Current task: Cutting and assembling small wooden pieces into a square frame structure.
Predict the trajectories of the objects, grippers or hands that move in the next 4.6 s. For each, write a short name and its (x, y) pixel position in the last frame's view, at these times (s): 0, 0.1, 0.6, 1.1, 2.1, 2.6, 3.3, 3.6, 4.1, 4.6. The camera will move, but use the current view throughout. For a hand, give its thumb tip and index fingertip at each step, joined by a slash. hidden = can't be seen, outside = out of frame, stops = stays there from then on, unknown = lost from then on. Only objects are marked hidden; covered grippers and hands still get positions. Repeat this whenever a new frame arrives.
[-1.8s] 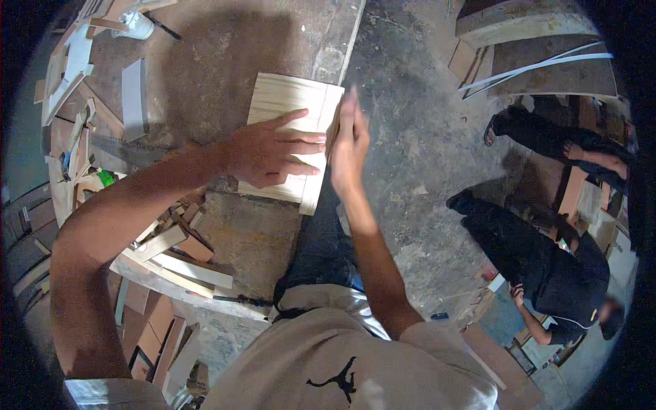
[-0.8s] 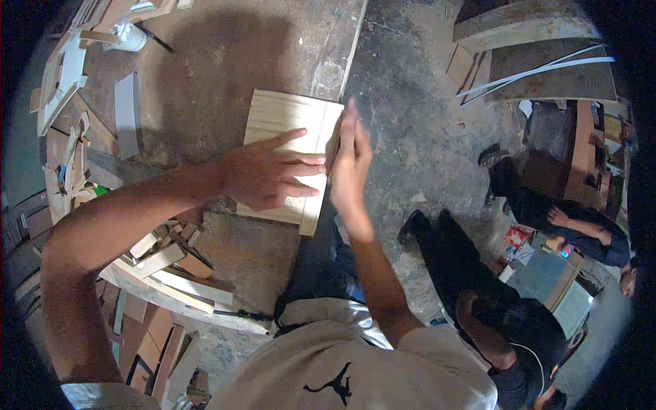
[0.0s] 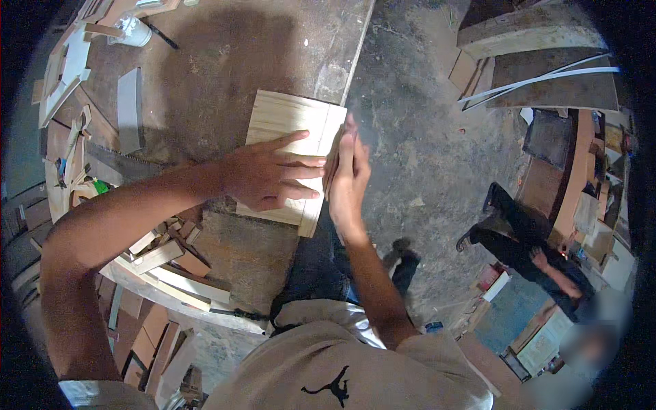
reddish sanding block: (337, 154) (351, 118) (342, 137) (331, 169) (345, 130) (338, 154) (326, 200) (328, 197) (325, 203) (323, 226)
left hand: (283, 200)/(314, 196) (283, 201)/(315, 197) (285, 204)/(317, 201) (283, 204)/(314, 199) (284, 200)/(318, 196) (284, 200)/(316, 197) (285, 191)/(316, 194) (286, 187)/(319, 192) stops
right hand: (345, 133)/(349, 120) (358, 102)/(355, 93) (355, 117)/(355, 100) (341, 152)/(344, 133) (353, 126)/(352, 112) (345, 137)/(346, 122) (330, 188)/(337, 165) (332, 188)/(339, 165) (331, 190)/(336, 170) (330, 206)/(335, 185)

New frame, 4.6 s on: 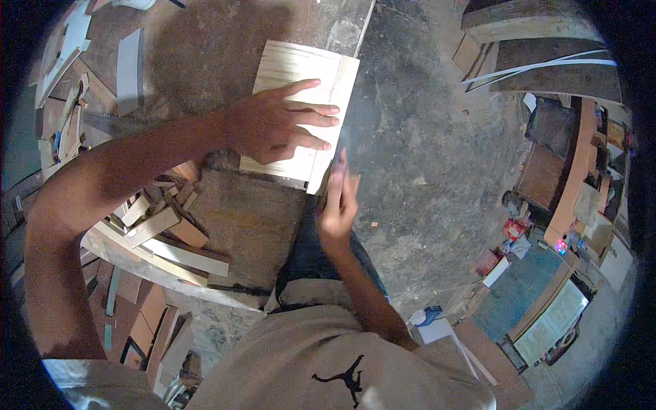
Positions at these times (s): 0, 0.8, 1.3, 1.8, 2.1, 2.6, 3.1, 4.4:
reddish sanding block: (331, 188) (343, 141) (330, 181) (339, 168) (338, 158) (332, 179) (338, 147) (341, 143)
right hand: (338, 166)/(343, 146) (349, 135)/(353, 114) (336, 174)/(345, 147) (345, 157)/(348, 138) (346, 145)/(348, 128) (337, 164)/(345, 141) (348, 133)/(349, 115) (345, 137)/(349, 120)

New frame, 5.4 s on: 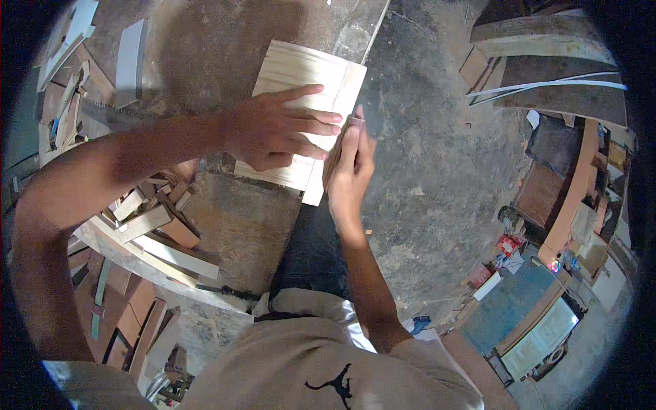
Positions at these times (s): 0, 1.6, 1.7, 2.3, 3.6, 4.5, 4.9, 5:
reddish sanding block: (341, 146) (336, 172) (329, 191) (329, 180) (323, 213) (327, 188) (353, 117) (337, 161)
right hand: (352, 132)/(357, 113) (347, 158)/(346, 137) (340, 174)/(344, 149) (342, 169)/(348, 142) (336, 178)/(345, 150) (341, 161)/(347, 137) (353, 126)/(358, 107) (347, 143)/(354, 123)

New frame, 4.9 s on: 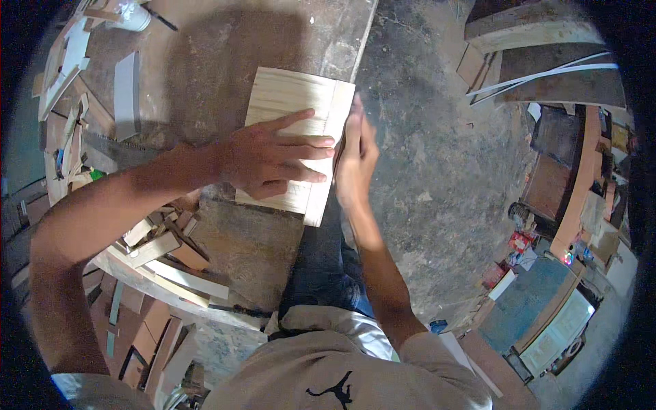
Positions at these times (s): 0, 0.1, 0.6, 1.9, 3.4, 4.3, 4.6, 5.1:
short pale wood strip: (319, 195) (319, 195) (319, 195) (319, 195) (319, 195) (275, 172) (280, 174) (212, 171)
short pale wood strip: (339, 113) (339, 113) (339, 113) (339, 113) (339, 113) (339, 113) (306, 104) (227, 28)
reddish sanding block: (345, 135) (332, 182) (350, 119) (325, 205) (360, 204) (306, 11) (310, 6) (310, 6)
left hand: (286, 182)/(320, 180) (283, 186)/(319, 183) (284, 187)/(321, 183) (282, 186)/(318, 185) (321, 194)/(312, 164) (286, 202)/(258, 193) (295, 197)/(268, 195) (260, 203)/(234, 221)
right hand: (346, 145)/(350, 125) (340, 164)/(347, 141) (352, 119)/(358, 97) (335, 182)/(339, 156) (368, 185)/(354, 178) (305, 31)/outside (340, 95)/(308, 74) (285, 28)/(248, 6)

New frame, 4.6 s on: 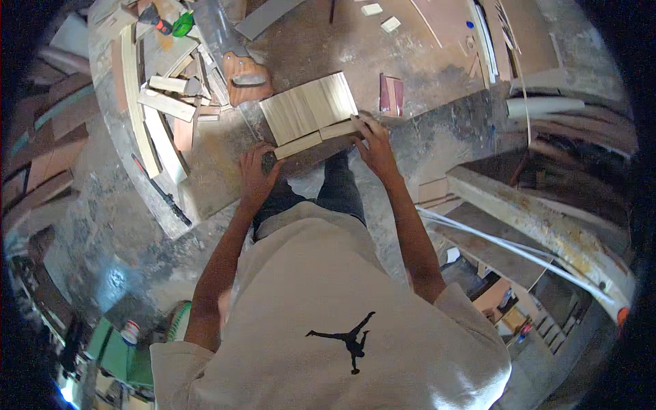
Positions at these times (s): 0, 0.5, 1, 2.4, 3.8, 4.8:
pale wooden panel: (308, 107) (308, 107) (308, 107) (308, 107) (308, 107) (294, 114)
short pale wood strip: (297, 146) (295, 117) (296, 111) (304, 110) (301, 113) (304, 77)
short pale wood strip: (340, 129) (361, 80) (331, 90) (313, 108) (315, 106) (408, 46)
left hand: (282, 163)/(271, 148) (283, 148)/(264, 143) (295, 147)/(275, 143) (305, 144)/(291, 95) (307, 141)/(289, 87) (345, 110)/(304, 100)
right hand: (354, 140)/(354, 117) (374, 96)/(377, 75) (336, 114)/(342, 91) (325, 136)/(320, 102) (332, 132)/(309, 86) (397, 101)/(379, 94)

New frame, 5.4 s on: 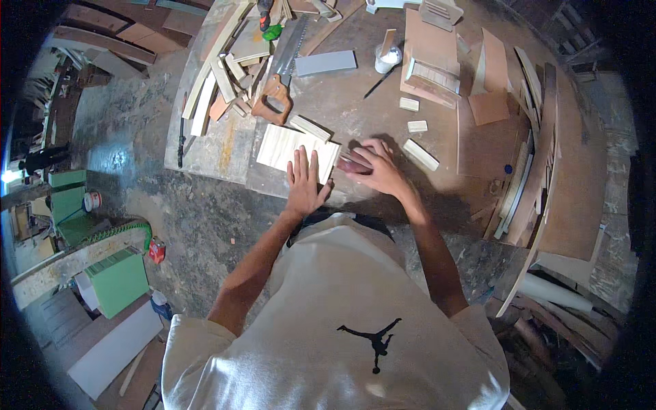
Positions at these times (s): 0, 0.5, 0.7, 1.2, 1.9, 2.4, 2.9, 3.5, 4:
pale wooden panel: (297, 154) (270, 164) (254, 161) (223, 160) (236, 151) stops
short pale wood strip: (310, 128) (300, 134) (297, 134) (325, 109) (326, 104) (316, 95) (316, 95) (297, 95) hidden
reddish sanding block: (355, 163) (309, 148) (301, 155) (323, 127) (325, 121) (317, 120) (330, 143) (334, 144) (337, 145)
left hand: (331, 182)/(311, 152) (274, 210)/(281, 177) (264, 195)/(253, 166) (245, 179)/(222, 156) (239, 173)/(240, 164) (271, 176)/(271, 175) (298, 177)/(292, 186) (261, 178)/(261, 184) (238, 184)/(245, 180)
right hand: (351, 179)/(351, 153) (306, 163)/(314, 140) (302, 168)/(309, 143) (322, 139)/(333, 118) (322, 128)/(336, 115) (312, 129)/(322, 114) (328, 135)/(341, 116) (304, 112)/(313, 108) (256, 113)/(261, 92)

